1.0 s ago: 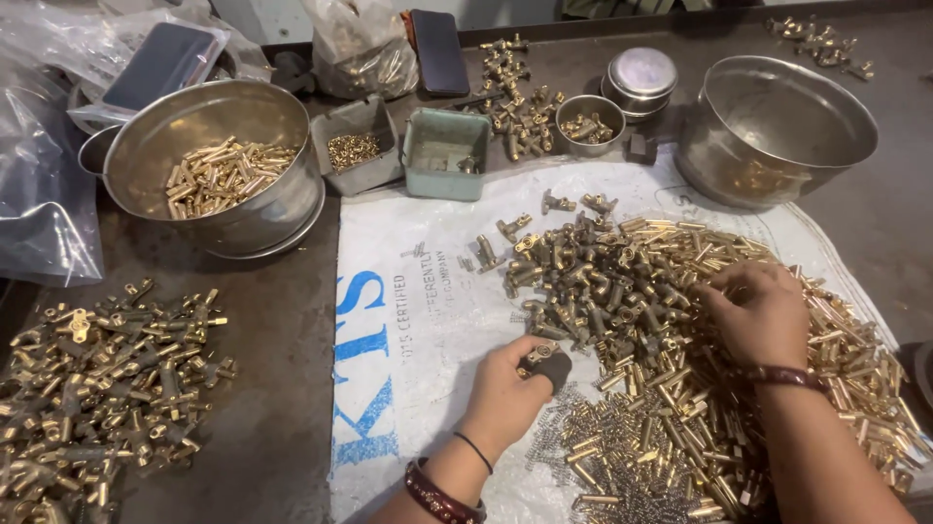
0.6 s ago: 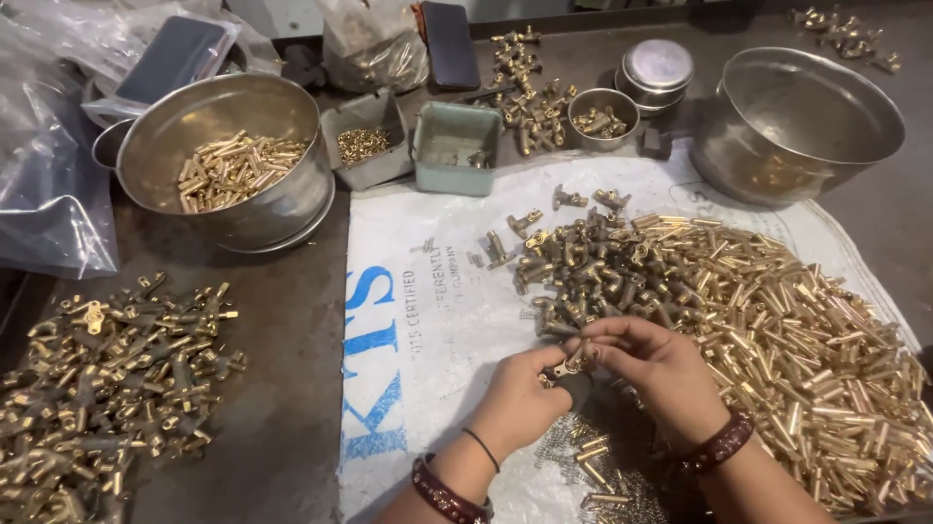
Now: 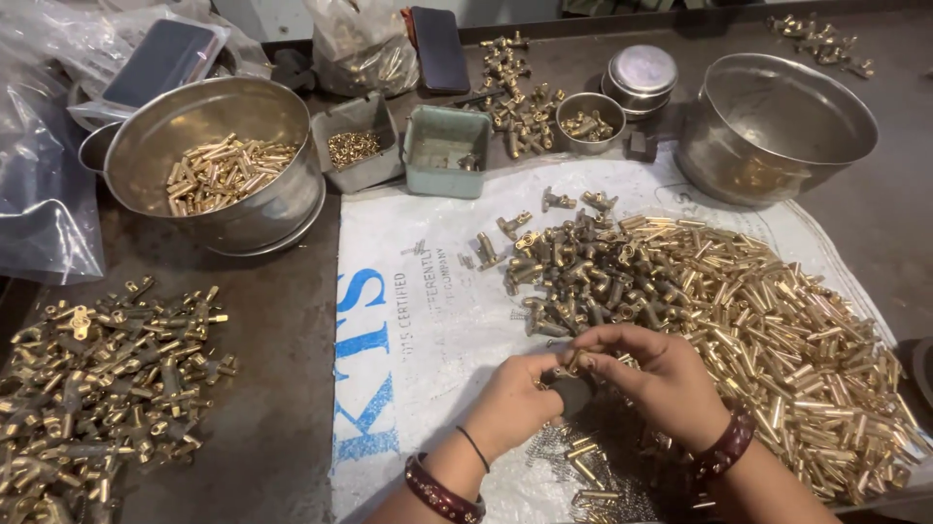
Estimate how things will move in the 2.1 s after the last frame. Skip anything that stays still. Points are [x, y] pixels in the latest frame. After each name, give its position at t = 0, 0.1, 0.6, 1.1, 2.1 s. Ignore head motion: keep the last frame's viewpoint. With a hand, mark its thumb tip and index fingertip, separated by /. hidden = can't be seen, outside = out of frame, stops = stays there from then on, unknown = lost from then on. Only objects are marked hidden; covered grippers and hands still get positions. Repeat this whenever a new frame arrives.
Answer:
brass latch housing: [560, 373] [562, 375] [533, 378] [536, 380] [544, 389]
left hand: [567, 396]/[588, 366] [570, 401]/[591, 368] [533, 346]/[553, 358] [527, 342]/[551, 369] [541, 360]/[563, 366]
right hand: [596, 361]/[585, 342] [595, 366]/[580, 349] [606, 374]/[597, 356] [587, 371]/[587, 353] [571, 384]/[574, 371]

